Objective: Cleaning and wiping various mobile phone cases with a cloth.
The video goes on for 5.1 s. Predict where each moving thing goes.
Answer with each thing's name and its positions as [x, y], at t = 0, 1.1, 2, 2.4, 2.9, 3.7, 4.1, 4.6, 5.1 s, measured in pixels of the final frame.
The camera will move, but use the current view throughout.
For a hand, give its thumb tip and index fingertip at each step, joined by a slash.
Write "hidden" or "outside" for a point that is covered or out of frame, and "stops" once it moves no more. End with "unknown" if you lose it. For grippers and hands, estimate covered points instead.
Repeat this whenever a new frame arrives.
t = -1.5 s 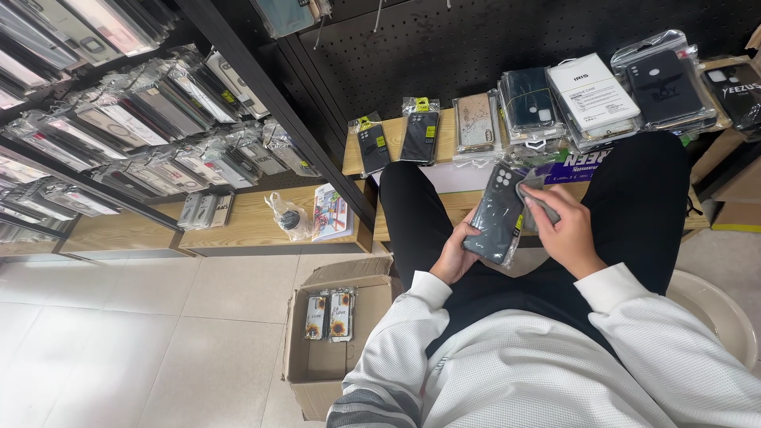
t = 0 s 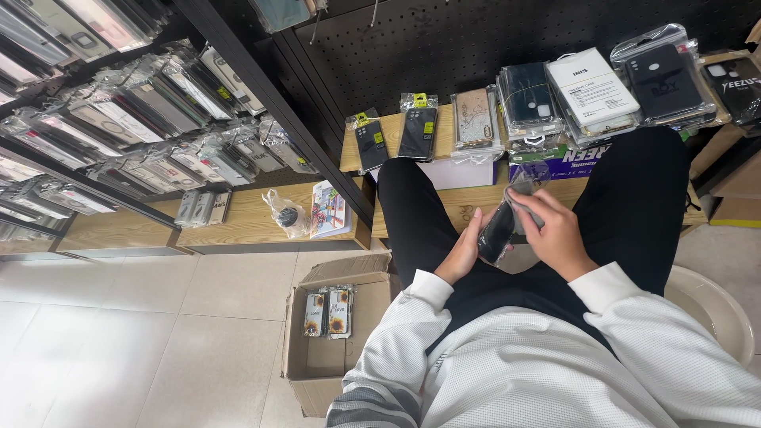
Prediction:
dark teal phone case in plastic sleeve: [501, 226] [497, 214] [494, 208] [508, 225] [487, 200] [490, 203] [497, 210] [483, 199] [497, 211]
small grey cleaning cloth: [526, 208] [509, 235] [495, 241] [536, 199] [491, 233] [512, 210] [533, 199] [494, 224] [531, 202]
left hand: [479, 208]/[507, 205] [476, 204]/[499, 199] [472, 203]/[494, 201] [494, 218]/[514, 216] [467, 202]/[476, 189] [475, 220]/[476, 190] [480, 227]/[485, 197] [473, 218]/[471, 190] [486, 228]/[488, 198]
right hand: [518, 208]/[505, 196] [502, 222]/[487, 213] [495, 234]/[478, 229] [531, 198]/[519, 185] [493, 232]/[477, 224] [508, 214]/[495, 204] [526, 200]/[514, 187] [497, 228]/[483, 221] [524, 201]/[512, 190]

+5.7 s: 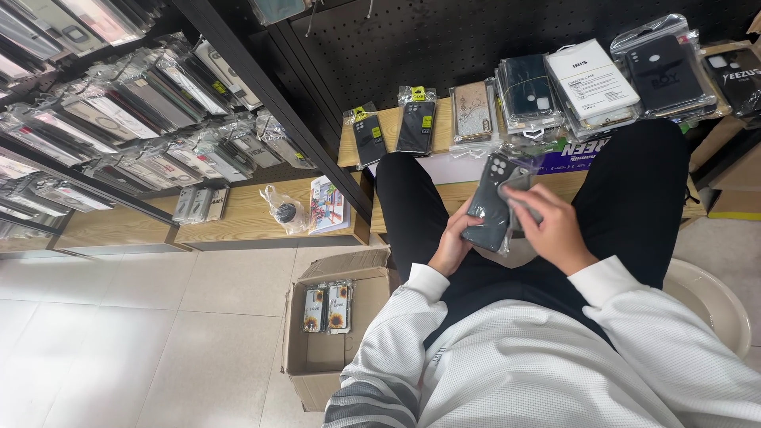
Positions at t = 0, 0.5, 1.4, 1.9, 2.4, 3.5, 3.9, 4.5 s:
dark teal phone case in plastic sleeve: [493, 202] [479, 195] [486, 198] [488, 201] [492, 203] [479, 193] [479, 195] [500, 205]
small grey cleaning cloth: [521, 196] [491, 223] [493, 219] [488, 225] [485, 234] [489, 228] [509, 209] [539, 196]
left hand: [480, 220]/[482, 191] [468, 210]/[466, 183] [467, 201]/[477, 190] [463, 195]/[484, 193] [460, 194]/[486, 192] [455, 196]/[474, 196] [452, 196]/[473, 201] [481, 209]/[497, 187]
right hand: [514, 203]/[503, 193] [492, 227]/[478, 219] [494, 226]/[479, 218] [491, 227]/[475, 221] [488, 231]/[472, 228] [491, 229]/[472, 218] [506, 211]/[494, 199] [533, 187]/[523, 176]

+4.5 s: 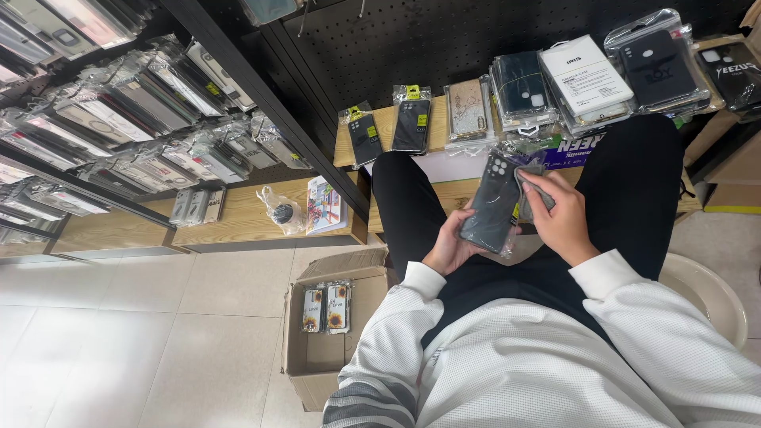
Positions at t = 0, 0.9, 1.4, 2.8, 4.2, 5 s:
dark teal phone case in plastic sleeve: [496, 202] [491, 210] [483, 193] [468, 189] [503, 209] [491, 199]
small grey cleaning cloth: [534, 193] [505, 199] [479, 226] [492, 210] [508, 198] [498, 212]
left hand: [476, 207]/[493, 185] [457, 197]/[491, 196] [458, 198]/[479, 186] [474, 210]/[467, 203] [499, 246]/[502, 221] [488, 234]/[491, 208]
right hand: [528, 184]/[518, 173] [503, 207]/[488, 195] [484, 227]/[465, 218] [496, 216]/[479, 207] [505, 209]/[489, 197] [496, 219]/[480, 213]

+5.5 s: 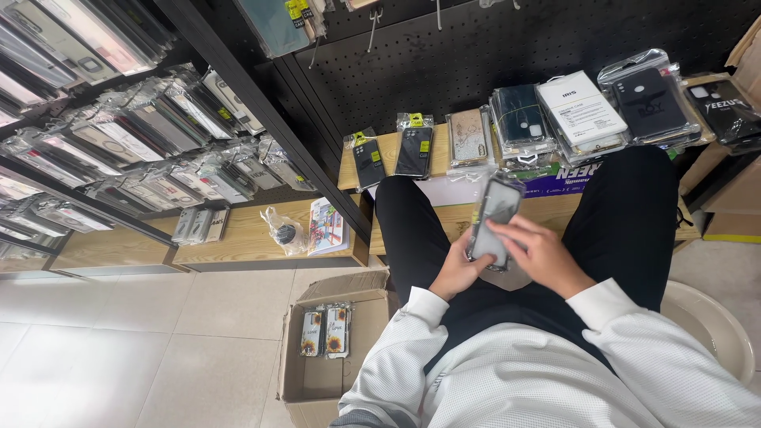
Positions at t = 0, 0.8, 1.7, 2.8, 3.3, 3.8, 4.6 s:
dark teal phone case in plastic sleeve: [493, 221] [481, 215] [469, 211] [492, 219] [472, 213] [479, 213] [502, 230]
small grey cleaning cloth: [504, 232] [502, 230] [494, 240] [527, 213] [498, 235] [505, 230] [521, 220]
left hand: [493, 258]/[496, 233] [484, 251]/[482, 231] [478, 243]/[472, 223] [489, 256]/[485, 236] [478, 244]/[471, 225] [480, 249]/[476, 232] [493, 265]/[501, 247]
right hand: [506, 239]/[486, 229] [502, 235]/[485, 226] [496, 243]/[478, 236] [526, 215]/[513, 203] [499, 240]/[482, 230] [502, 234]/[489, 225] [515, 224]/[501, 208]

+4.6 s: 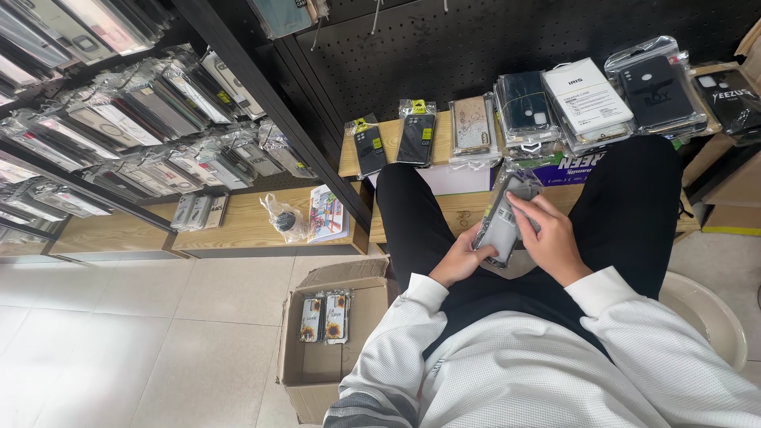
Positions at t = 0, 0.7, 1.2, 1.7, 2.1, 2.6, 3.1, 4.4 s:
dark teal phone case in plastic sleeve: [503, 219] [484, 201] [396, 112] [414, 128] [417, 128] [417, 135] stops
black phone case in plastic sleeve: [369, 147] [369, 147] [369, 147] [369, 147] [369, 147] [371, 144] [373, 147] [489, 208]
left hand: [494, 254]/[502, 235] [482, 222]/[479, 197] [403, 143]/[393, 128] [424, 150]/[409, 141] [429, 162]/[414, 143] [370, 160]/[351, 165] [368, 168]/[355, 175] [478, 239]/[476, 205]

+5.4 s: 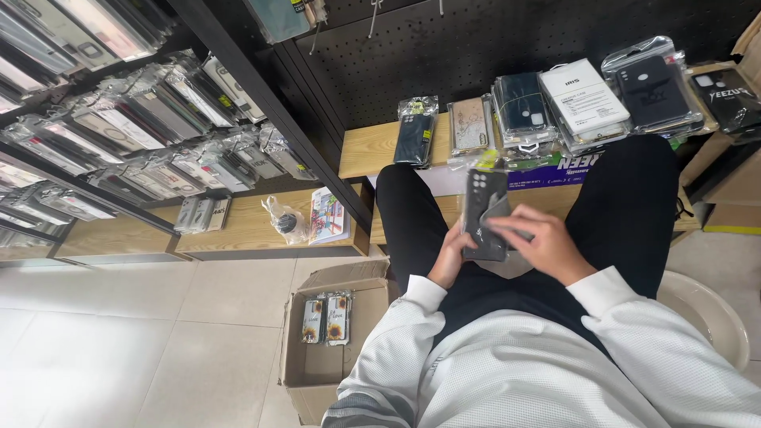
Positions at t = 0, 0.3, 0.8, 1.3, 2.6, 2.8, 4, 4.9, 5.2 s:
black phone case in plastic sleeve: [485, 212] [482, 211] [478, 209] [479, 210] [495, 227] [489, 222] [498, 236] [496, 234] [475, 212]
small grey cleaning cloth: [498, 222] [500, 220] [493, 225] [501, 220] [530, 214] [508, 219] [530, 214] [516, 217] [477, 242]
left hand: [472, 247]/[480, 218] [469, 247]/[477, 214] [470, 245]/[476, 210] [471, 246]/[477, 215] [489, 219]/[501, 219] [475, 215]/[490, 214] [481, 213]/[508, 226] [480, 215]/[510, 218] [447, 208]/[469, 205]
right hand: [502, 228]/[488, 222] [499, 229]/[486, 216] [491, 234]/[482, 228] [500, 226]/[488, 218] [523, 204]/[513, 196] [505, 223]/[495, 216] [521, 206]/[511, 197] [506, 213]/[498, 204] [481, 251]/[468, 251]

